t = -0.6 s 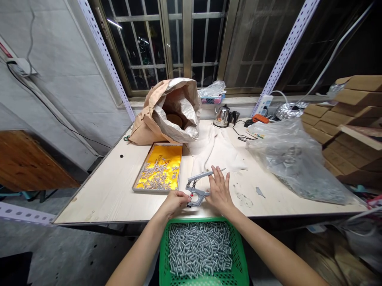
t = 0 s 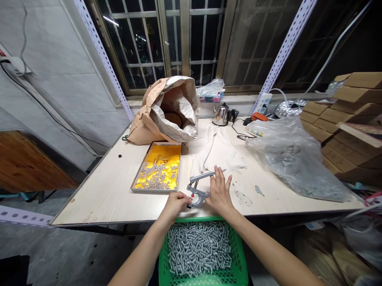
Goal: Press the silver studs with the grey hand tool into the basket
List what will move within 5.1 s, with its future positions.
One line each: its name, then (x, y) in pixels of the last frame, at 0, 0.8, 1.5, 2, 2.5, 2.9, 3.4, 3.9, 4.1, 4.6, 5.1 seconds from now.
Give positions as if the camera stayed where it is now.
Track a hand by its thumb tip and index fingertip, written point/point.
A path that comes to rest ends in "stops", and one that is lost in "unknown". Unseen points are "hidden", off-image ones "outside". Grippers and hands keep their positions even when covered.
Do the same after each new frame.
grey hand press pliers: (199, 190) (197, 190) (196, 190) (195, 189) (207, 195) (207, 197) (200, 189) (198, 194) (198, 195) (199, 193) (195, 189)
silver stud: hidden hidden hidden hidden hidden hidden (180, 194) (190, 204) (191, 205) (191, 203) (188, 198)
left hand: (192, 201)/(191, 202) (188, 200)/(189, 202) (181, 190)/(187, 195) (192, 200)/(191, 203) (188, 220)/(185, 223) (156, 174)/(155, 176) (183, 190)/(181, 190) (195, 204)/(191, 206) (194, 207)/(192, 210) (188, 194)/(188, 194) (187, 193)/(189, 204)
right hand: (208, 192)/(209, 174) (207, 194)/(208, 174) (203, 188)/(205, 186) (202, 186)/(201, 177) (218, 198)/(215, 177) (220, 197)/(216, 180) (210, 191)/(209, 175) (207, 194)/(207, 175) (207, 196)/(206, 178) (208, 192)/(208, 186) (203, 190)/(204, 184)

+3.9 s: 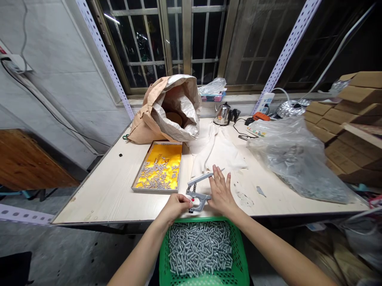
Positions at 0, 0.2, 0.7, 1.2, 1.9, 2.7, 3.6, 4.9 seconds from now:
grey hand press pliers: (199, 194) (199, 195) (200, 193) (196, 189) (209, 196) (202, 190) (200, 200) (201, 195)
silver stud: hidden hidden hidden hidden hidden (186, 195) (193, 211) (199, 200)
left hand: (196, 205)/(192, 206) (196, 208)/(193, 210) (189, 194)/(189, 194) (189, 193)/(190, 204) (168, 191)/(169, 188) (187, 191)/(185, 192) (195, 215)/(191, 216) (188, 190)/(194, 203)
right hand: (209, 194)/(208, 175) (208, 196)/(207, 178) (209, 192)/(209, 186) (205, 190)/(206, 184) (222, 199)/(216, 183) (214, 192)/(210, 177) (212, 200)/(207, 179) (211, 195)/(211, 194)

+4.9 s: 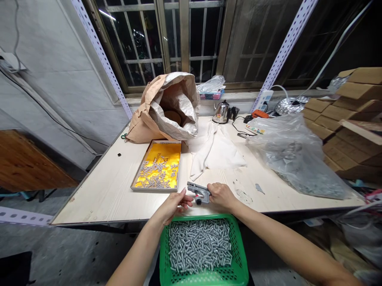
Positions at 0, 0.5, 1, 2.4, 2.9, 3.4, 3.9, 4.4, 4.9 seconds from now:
grey hand press pliers: (200, 193) (198, 190) (207, 191) (200, 191) (200, 194) (199, 193) (198, 195) (200, 197) (201, 204)
silver stud: (198, 199) (190, 201) hidden hidden hidden hidden hidden hidden hidden
silver stud: hidden hidden hidden (192, 201) (192, 204) (192, 204) (192, 207) (196, 210) (196, 217)
left hand: (187, 189)/(193, 202) (195, 199)/(191, 204) (171, 187)/(172, 188) (196, 200)/(193, 201) (196, 205)/(193, 207) (196, 204)/(193, 207) (197, 207)/(194, 211) (200, 212)/(196, 214) (200, 220)/(198, 218)
right hand: (210, 193)/(210, 192) (206, 190)/(205, 178) (217, 191)/(214, 176) (212, 194)/(208, 174) (212, 196)/(207, 175) (211, 193)/(206, 180) (212, 193)/(206, 178) (214, 192)/(209, 173) (211, 206)/(205, 200)

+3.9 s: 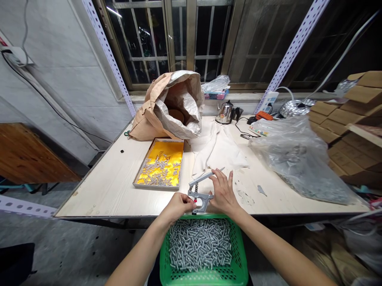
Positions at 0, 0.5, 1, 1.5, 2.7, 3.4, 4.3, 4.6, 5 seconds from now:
grey hand press pliers: (201, 194) (202, 196) (203, 203) (204, 201) (203, 194) (204, 186) (201, 185) (200, 188) (200, 192)
silver stud: (195, 206) (198, 209) (198, 216) (198, 214) (196, 205) (197, 196) (194, 197) (194, 199) (192, 204)
left hand: (199, 206)/(196, 210) (203, 211)/(198, 213) (202, 218)/(200, 217) (201, 217)/(199, 217) (201, 205)/(196, 207) (192, 191)/(194, 196) (193, 198)/(196, 201) (198, 199)/(197, 202) (195, 202)/(193, 207)
right hand: (214, 192)/(209, 177) (216, 192)/(212, 173) (213, 205)/(206, 199) (214, 202)/(205, 184) (213, 191)/(210, 178) (213, 186)/(212, 173) (207, 183)/(209, 175) (206, 184)/(208, 176) (215, 194)/(208, 178)

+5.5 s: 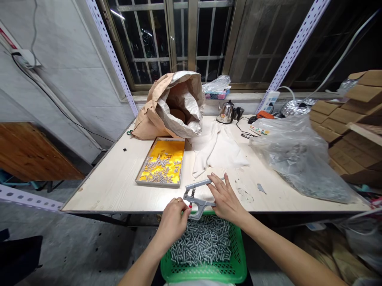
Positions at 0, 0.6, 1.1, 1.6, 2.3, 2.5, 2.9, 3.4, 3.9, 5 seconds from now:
grey hand press pliers: (198, 200) (206, 210) (203, 208) (209, 195) (212, 191) (210, 190) (207, 188) (203, 188) (203, 194) (203, 195)
silver stud: (190, 210) (200, 226) (197, 221) hidden hidden hidden hidden hidden hidden hidden
silver stud: hidden hidden hidden hidden hidden hidden (166, 165) (196, 197) (197, 204) (197, 205)
left hand: (189, 208)/(190, 216) (204, 225)/(202, 231) (201, 220)/(198, 226) (196, 228)/(194, 233) (163, 173)/(163, 172) (161, 171)/(163, 169) (169, 169)/(171, 168) (200, 196)/(196, 196) (199, 207)/(196, 207) (200, 209)/(199, 207)
right hand: (215, 202)/(206, 184) (220, 210)/(210, 188) (218, 209)/(207, 187) (223, 198)/(215, 178) (225, 194)/(219, 175) (224, 193)/(218, 175) (220, 191)/(216, 173) (216, 191)/(211, 172) (218, 198)/(210, 177) (217, 198)/(211, 178)

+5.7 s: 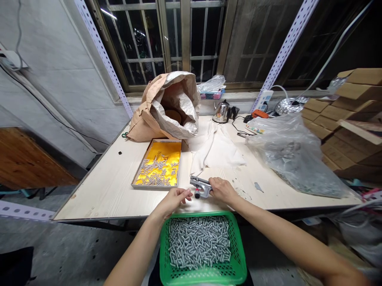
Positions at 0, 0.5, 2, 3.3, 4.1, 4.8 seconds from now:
silver stud: (197, 192) (191, 198) hidden hidden hidden hidden
silver stud: hidden hidden (173, 171) (194, 201) (194, 202) (195, 197)
left hand: (192, 189)/(193, 196) (196, 196)/(194, 202) (176, 174)/(171, 168) (197, 201)/(192, 182) (199, 202)/(188, 180) (186, 184)/(188, 191)
right hand: (211, 189)/(210, 185) (205, 186)/(206, 179) (215, 187)/(212, 174) (214, 193)/(211, 176) (215, 191)/(210, 175) (209, 190)/(209, 189)

